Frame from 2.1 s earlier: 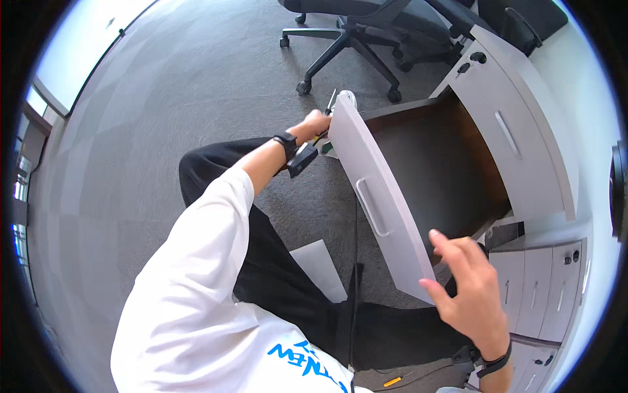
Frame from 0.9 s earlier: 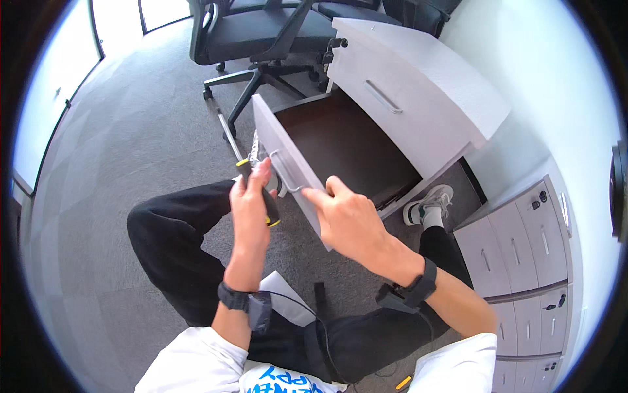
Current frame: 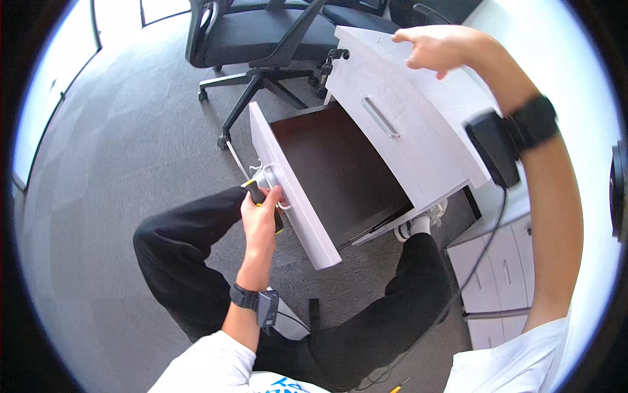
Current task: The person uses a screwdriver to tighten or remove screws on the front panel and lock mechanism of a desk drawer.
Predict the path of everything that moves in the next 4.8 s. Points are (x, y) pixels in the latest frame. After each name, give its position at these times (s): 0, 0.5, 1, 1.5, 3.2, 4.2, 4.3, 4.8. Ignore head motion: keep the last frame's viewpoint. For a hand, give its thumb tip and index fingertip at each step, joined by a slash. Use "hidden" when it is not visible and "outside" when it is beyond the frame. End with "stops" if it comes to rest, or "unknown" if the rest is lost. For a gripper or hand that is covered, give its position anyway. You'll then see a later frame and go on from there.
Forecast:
black and yellow screwdriver: (254, 191) (261, 174) (268, 169) (223, 179) (258, 279) stops
dark drawer with light grey front: (324, 177) (331, 178) (340, 189) (277, 205) (247, 219) stops
left hand: (277, 189)/(270, 196) (289, 177)/(279, 181) (290, 172)/(282, 175) (241, 183)/(243, 183) (249, 242)/(267, 243) (250, 248)/(262, 246) (250, 248)/(263, 245) (244, 247)/(263, 245)
right hand: (411, 56)/(396, 38) (382, 35)/(382, 31) (414, 176)/(414, 164) (360, 273)/(356, 266) (304, 273)/(305, 265) (299, 267)/(301, 260) stops

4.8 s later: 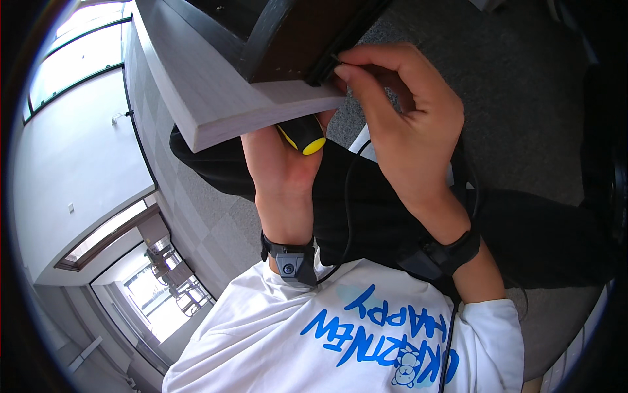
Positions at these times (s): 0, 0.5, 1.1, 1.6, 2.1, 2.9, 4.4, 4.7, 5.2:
small metal screw: (336, 58) hidden hidden hidden (341, 56) (336, 44) (335, 56) stops
left hand: (243, 91)/(284, 66) (244, 91)/(282, 68) (246, 90)/(284, 67) (247, 90)/(279, 69) (248, 90)/(281, 67) (242, 85)/(278, 60) (245, 90)/(281, 66) (258, 91)/(286, 65) (251, 94)/(285, 68)
right hand: (353, 75)/(349, 58) (343, 67)/(347, 54) (346, 58)/(352, 57) (346, 63)/(349, 60) (343, 65)/(355, 58) (343, 53)/(344, 44) (339, 68)/(341, 56) (341, 66)/(341, 50) (345, 70)/(343, 56)

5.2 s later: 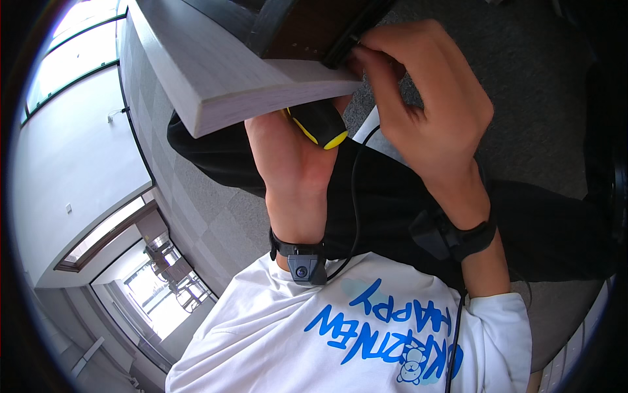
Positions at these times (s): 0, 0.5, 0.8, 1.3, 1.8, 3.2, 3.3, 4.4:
black and yellow screwdriver: (318, 124) (319, 125) (319, 125) (318, 128) (324, 127) (498, 164) (497, 168) (478, 182)
dark drawer with light grey front: (265, 34) (267, 36) (266, 36) (265, 37) (273, 38) (286, 33) (285, 33) (273, 52)
small metal screw: (354, 40) (357, 43) (356, 44) hidden hidden (368, 59) stops
left hand: (256, 78)/(293, 51) (253, 80)/(291, 55) (266, 80)/(294, 55) (263, 86)/(295, 59) (265, 80)/(295, 56) (285, 55)/(360, 27) (282, 56)/(358, 26) (255, 65)/(340, 26)
right hand: (363, 52)/(364, 35) (358, 61)/(368, 42) (375, 38)/(379, 24) (373, 50)/(375, 46) (381, 42)/(378, 29) (508, 222)/(522, 183) (507, 226)/(522, 186) (492, 240)/(512, 193)

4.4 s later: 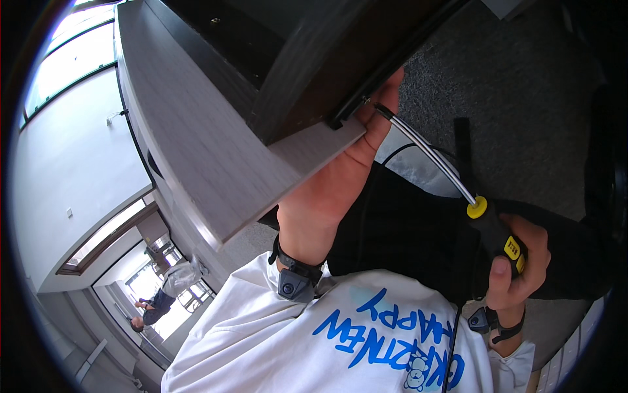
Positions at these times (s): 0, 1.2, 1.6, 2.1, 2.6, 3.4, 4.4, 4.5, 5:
black and yellow screwdriver: (478, 209) (473, 205) (469, 213) (467, 220) (472, 222) (491, 207) (472, 218) (474, 214) (455, 214)
dark drawer with light grey front: (275, 84) (276, 86) (274, 83) (277, 82) (280, 80) (287, 73) (292, 43) (290, 46) (280, 50)
small metal screw: (366, 99) (362, 101) (361, 96) (368, 99) (373, 98) (383, 97) (368, 108) (370, 109) (355, 110)
left hand: (256, 98)/(346, 52) (277, 105)/(343, 57) (281, 102)/(343, 56) (275, 100)/(344, 57) (276, 105)/(346, 55) (285, 104)/(351, 57) (296, 102)/(340, 65) (299, 102)/(345, 67) (282, 104)/(335, 67)
right hand: (488, 267)/(510, 220) (498, 255)/(512, 217) (470, 280)/(509, 253) (474, 295)/(523, 269) (474, 296)/(527, 267) (502, 303)/(543, 247) (490, 312)/(532, 258) (505, 318)/(528, 259) (479, 305)/(514, 251)

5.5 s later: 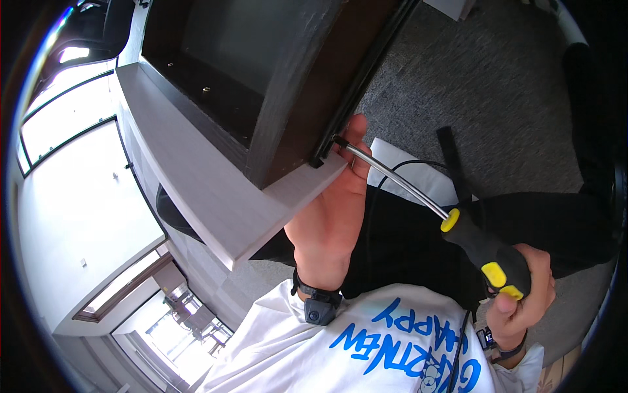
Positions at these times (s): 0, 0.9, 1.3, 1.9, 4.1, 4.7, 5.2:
dark drawer with light grey front: (263, 104) (255, 110) (248, 111) (246, 113) (249, 123) stops
left hand: (274, 147)/(315, 103) (273, 142)/(322, 105) (269, 145)/(321, 121) (270, 146)/(322, 125) (279, 147)/(331, 135) (274, 149)/(325, 135) (276, 152)/(324, 137)
right hand: (467, 307)/(515, 250) (468, 316)/(532, 264) (472, 315)/(528, 262) (478, 302)/(537, 270) (471, 320)/(519, 266) (494, 305)/(524, 260) (478, 275)/(501, 238)

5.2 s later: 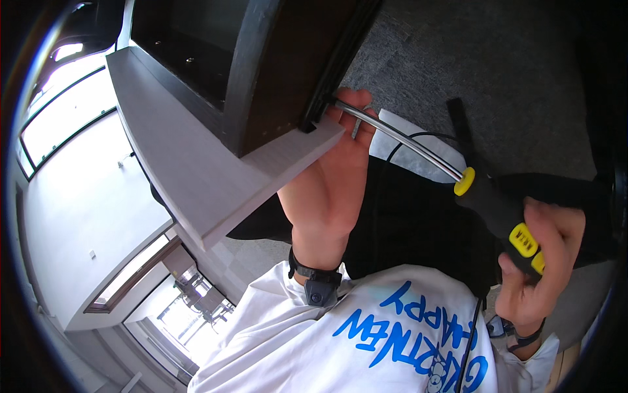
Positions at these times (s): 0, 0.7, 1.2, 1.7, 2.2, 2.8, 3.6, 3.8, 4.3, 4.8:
black and yellow screwdriver: (466, 183) (461, 185) (455, 187) (466, 194) (466, 181) (428, 117) (436, 115) (431, 111) (422, 110) (391, 124)
dark drawer with light grey front: (237, 86) (243, 79) (252, 74) (263, 81) (271, 72) outside outside outside (305, 2) outside
left hand: (274, 114)/(327, 96) (284, 114)/(331, 109) (303, 110)/(339, 114) (319, 116)/(336, 128) (323, 108)/(343, 118) (289, 82)/(314, 62) (257, 77)/(292, 46) (268, 74)/(293, 51) (279, 76)/(293, 57) (259, 91)/(280, 74)
right hand: (500, 254)/(526, 213) (493, 256)/(529, 211) (503, 253)/(508, 202) (482, 237)/(487, 215) (475, 234)/(486, 186) (457, 163)/(443, 110) (457, 157)/(440, 101) (451, 152)/(435, 95) (442, 158)/(435, 98) (415, 172)/(412, 111)

